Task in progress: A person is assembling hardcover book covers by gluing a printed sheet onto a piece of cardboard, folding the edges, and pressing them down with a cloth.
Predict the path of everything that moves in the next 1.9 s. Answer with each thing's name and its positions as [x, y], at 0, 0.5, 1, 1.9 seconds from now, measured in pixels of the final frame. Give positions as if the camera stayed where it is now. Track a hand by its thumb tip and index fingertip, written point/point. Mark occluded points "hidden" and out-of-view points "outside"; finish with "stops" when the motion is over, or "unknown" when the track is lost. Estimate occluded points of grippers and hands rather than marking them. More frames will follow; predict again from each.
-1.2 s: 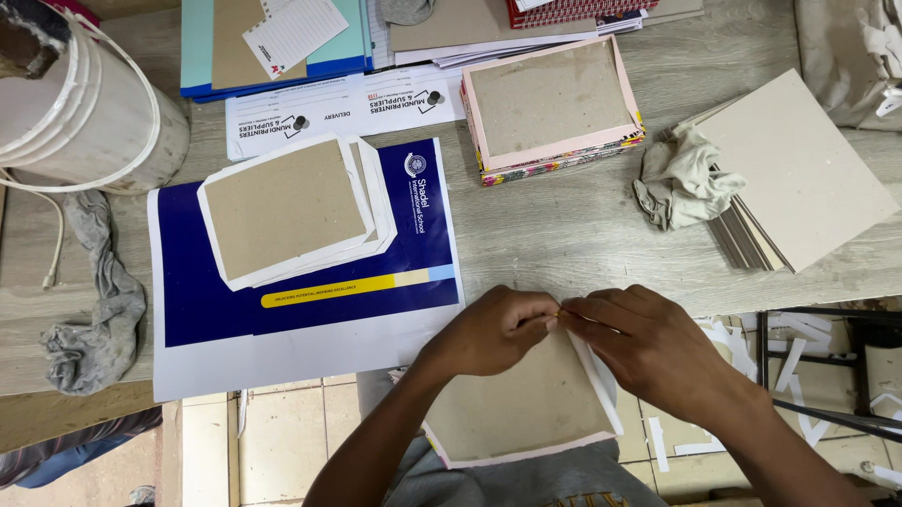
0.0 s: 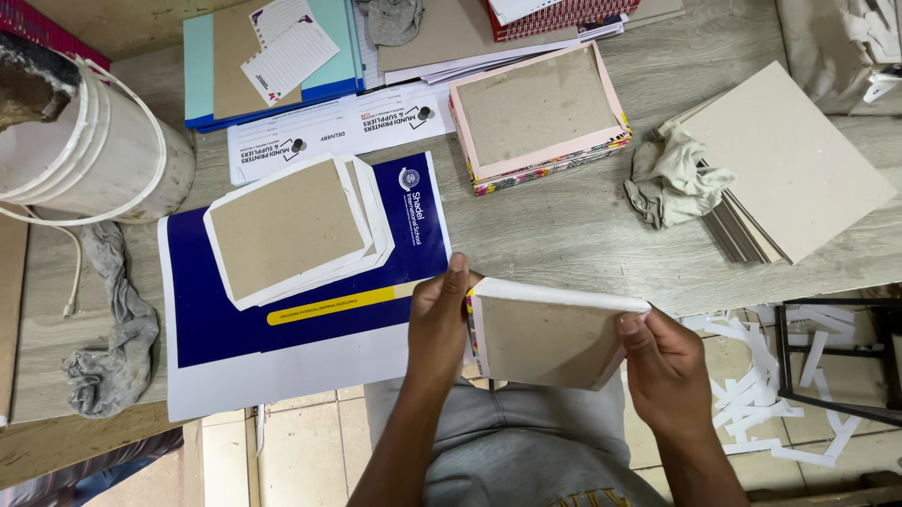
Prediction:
cardboard book cover with folded paper edges: [550, 335] [589, 380] [603, 378] [601, 372]
left hand: [459, 257]/[479, 305] [579, 325]/[578, 340] [586, 325]/[596, 310] [579, 304]/[604, 303]
right hand: [629, 317]/[622, 350] [586, 340]/[587, 359] [599, 331]/[615, 353] [611, 325]/[602, 347]

